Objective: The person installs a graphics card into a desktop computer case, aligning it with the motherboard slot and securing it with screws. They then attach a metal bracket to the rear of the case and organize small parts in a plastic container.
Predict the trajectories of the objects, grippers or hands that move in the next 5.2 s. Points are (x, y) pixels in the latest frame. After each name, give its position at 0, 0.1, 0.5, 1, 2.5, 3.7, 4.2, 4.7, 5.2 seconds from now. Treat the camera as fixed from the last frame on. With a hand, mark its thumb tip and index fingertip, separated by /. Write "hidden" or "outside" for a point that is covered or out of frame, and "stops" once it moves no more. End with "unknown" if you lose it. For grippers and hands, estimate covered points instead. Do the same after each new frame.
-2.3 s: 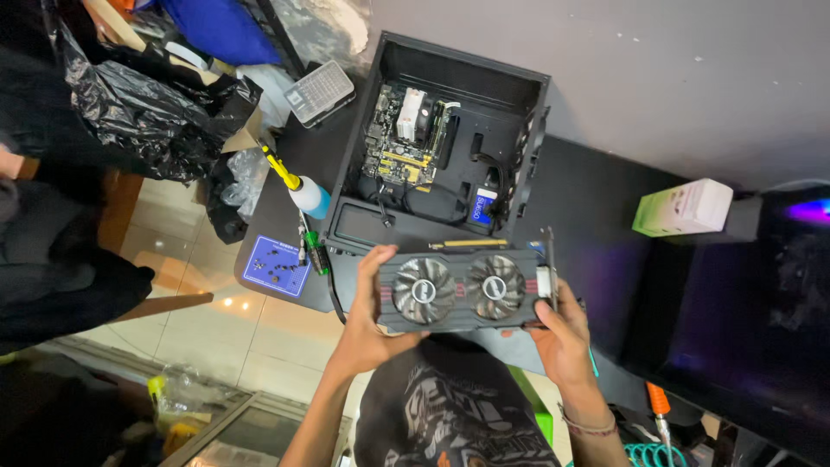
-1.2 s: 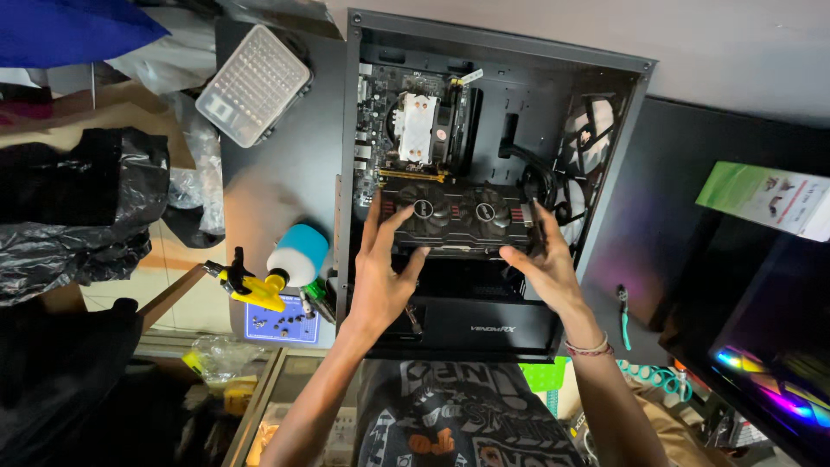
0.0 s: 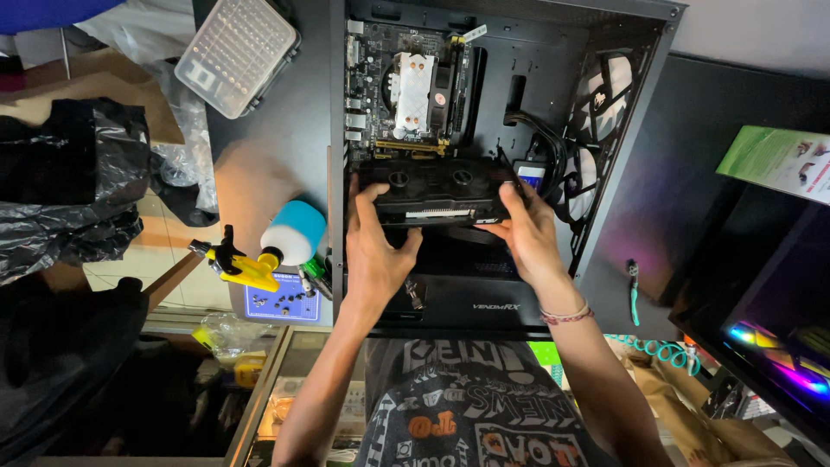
black dual-fan graphics card: (434, 193) (433, 194) (433, 192) (434, 195) (479, 145) (452, 201) (440, 209) (463, 238) (450, 239)
open black computer case: (490, 171) (490, 171) (490, 171) (490, 171) (490, 171) (490, 171) (477, 156) (489, 191) (467, 192)
left hand: (414, 230)/(384, 186) (410, 233)/(384, 190) (404, 233)/(392, 189) (402, 228)/(420, 201) (501, 194)/(459, 182) (391, 200)/(383, 143) (389, 213)/(399, 183) (421, 252)/(426, 225) (421, 255)/(416, 230)
right hand: (503, 183)/(496, 178) (497, 190)/(492, 183) (499, 196)/(499, 178) (499, 200)/(501, 183) (471, 229)/(540, 158) (498, 256)/(473, 191) (490, 267)/(472, 206) (508, 285)/(489, 228) (501, 283)/(479, 229)

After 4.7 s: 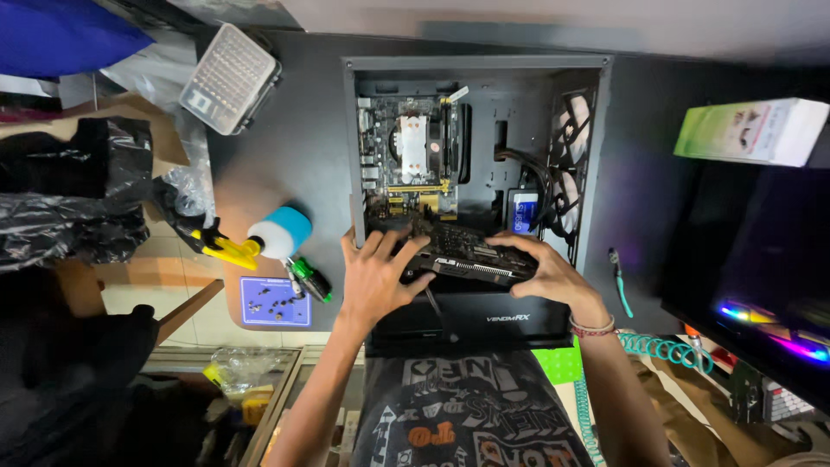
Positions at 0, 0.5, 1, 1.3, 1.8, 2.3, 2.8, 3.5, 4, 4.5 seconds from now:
black dual-fan graphics card: (460, 254) (448, 256) (461, 243) (462, 233) (472, 232) (474, 237) (470, 210) (470, 235) stops
open black computer case: (475, 201) (459, 207) (488, 186) stops
left hand: (421, 271)/(423, 243) (421, 274)/(414, 249) (428, 247)/(419, 223) (430, 238)/(420, 211) (439, 242)/(424, 210) (437, 242)/(418, 219) (432, 224)/(413, 199) (449, 247)/(446, 229) stops
right hand: (510, 298)/(486, 244) (503, 297)/(476, 246) (504, 274)/(490, 228) (505, 264)/(494, 221) (509, 259)/(496, 221) (518, 276)/(509, 220) (504, 224)/(510, 195) (483, 198)/(486, 197) (455, 177)/(477, 177) (477, 182)/(474, 185)

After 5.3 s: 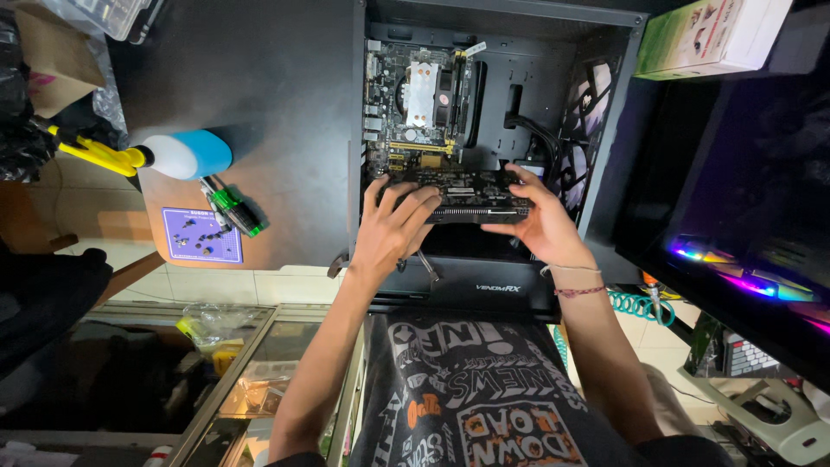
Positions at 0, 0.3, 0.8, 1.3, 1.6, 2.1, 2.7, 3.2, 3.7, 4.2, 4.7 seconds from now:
black dual-fan graphics card: (454, 197) (452, 195) (448, 195) (440, 188) (444, 191) (438, 189) (430, 178) (430, 175) (433, 169) stops
left hand: (432, 211)/(438, 199) (432, 208)/(439, 201) (417, 216)/(414, 204) (408, 215)/(405, 202) (406, 212)/(403, 204) (407, 208)/(405, 200) (394, 196)/(394, 175) (399, 194)/(398, 174) (395, 182)/(393, 164) (395, 183)/(392, 162) (397, 178)/(395, 151)
right hand: (512, 185)/(506, 162) (506, 190)/(509, 166) (506, 190)/(500, 165) (503, 188)/(499, 161) (500, 199)/(501, 165) (499, 189)/(500, 161) (456, 202)/(482, 158) (462, 200)/(487, 155) (460, 194)/(487, 153) (467, 192)/(485, 155) (470, 191)/(485, 155)

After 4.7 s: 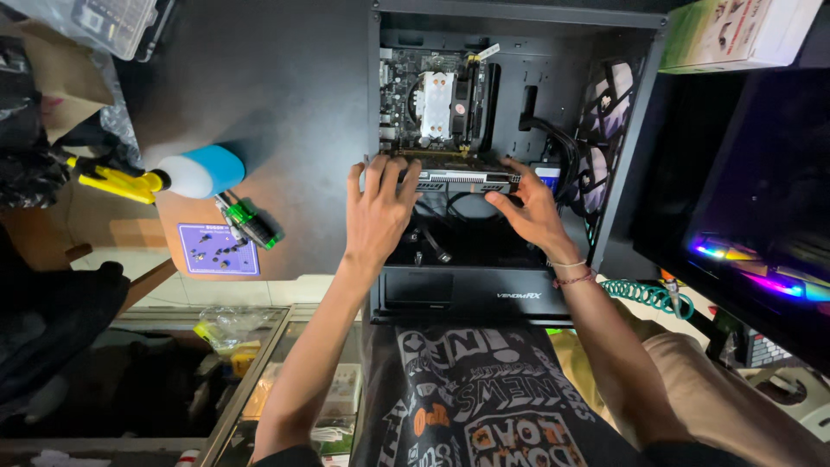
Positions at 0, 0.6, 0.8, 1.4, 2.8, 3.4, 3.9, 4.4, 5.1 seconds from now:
left hand: (415, 190)/(414, 165) (419, 188)/(419, 172) (418, 188)/(418, 171) (415, 197)/(417, 178) (440, 204)/(441, 209) (414, 186)/(430, 163) (417, 180)/(425, 180) (417, 177)/(426, 175) (416, 187)/(424, 191)

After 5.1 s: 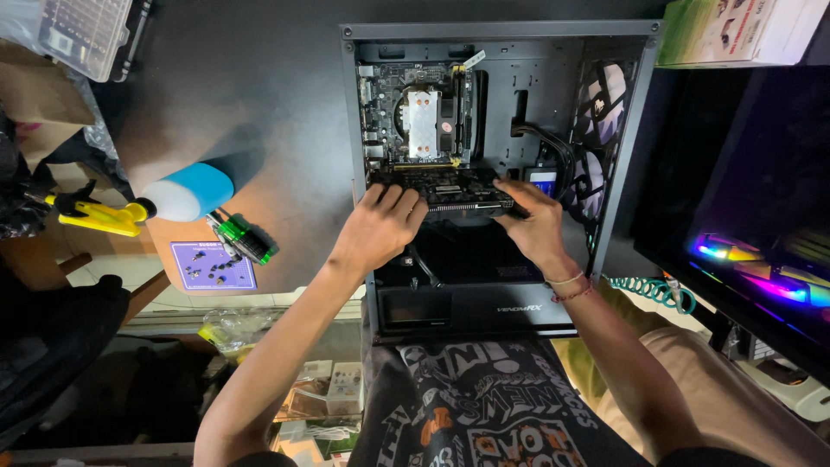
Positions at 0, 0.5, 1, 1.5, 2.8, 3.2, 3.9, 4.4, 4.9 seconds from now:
left hand: (405, 206)/(414, 209) (406, 213)/(413, 221) (411, 213)/(413, 223) (411, 212)/(414, 222) (414, 203)/(413, 209) (414, 197)/(414, 202) (411, 193)/(419, 187) (397, 191)/(407, 182) (411, 203)/(444, 228)
right hand: (488, 210)/(495, 184) (495, 218)/(494, 191) (496, 219)/(497, 192) (497, 218)/(499, 193) (498, 209)/(498, 186) (500, 207)/(498, 179) (494, 201)/(497, 174) (484, 201)/(503, 165) (480, 200)/(500, 166)

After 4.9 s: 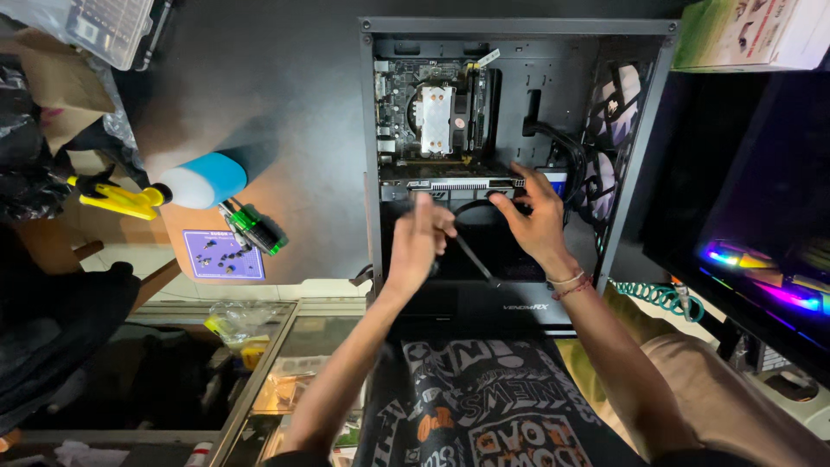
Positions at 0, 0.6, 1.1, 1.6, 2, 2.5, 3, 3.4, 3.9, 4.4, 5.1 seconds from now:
left hand: (422, 196)/(454, 222) (392, 191)/(432, 218) (391, 190)/(430, 217) (389, 193)/(428, 216) (398, 193)/(436, 213) (409, 193)/(433, 215) (409, 194)/(434, 215) (394, 200)/(428, 214) (397, 199)/(430, 213) (409, 189)/(423, 211) (408, 176)/(429, 208)
right hand: (491, 196)/(511, 162) (493, 197)/(513, 161) (500, 193)/(513, 159) (494, 195)/(505, 165) (494, 194)/(504, 163) (495, 191)/(503, 163) (500, 194)/(506, 169) (493, 193)/(503, 167) (508, 189)/(514, 165) (496, 198)/(503, 175) (492, 203)/(505, 170)

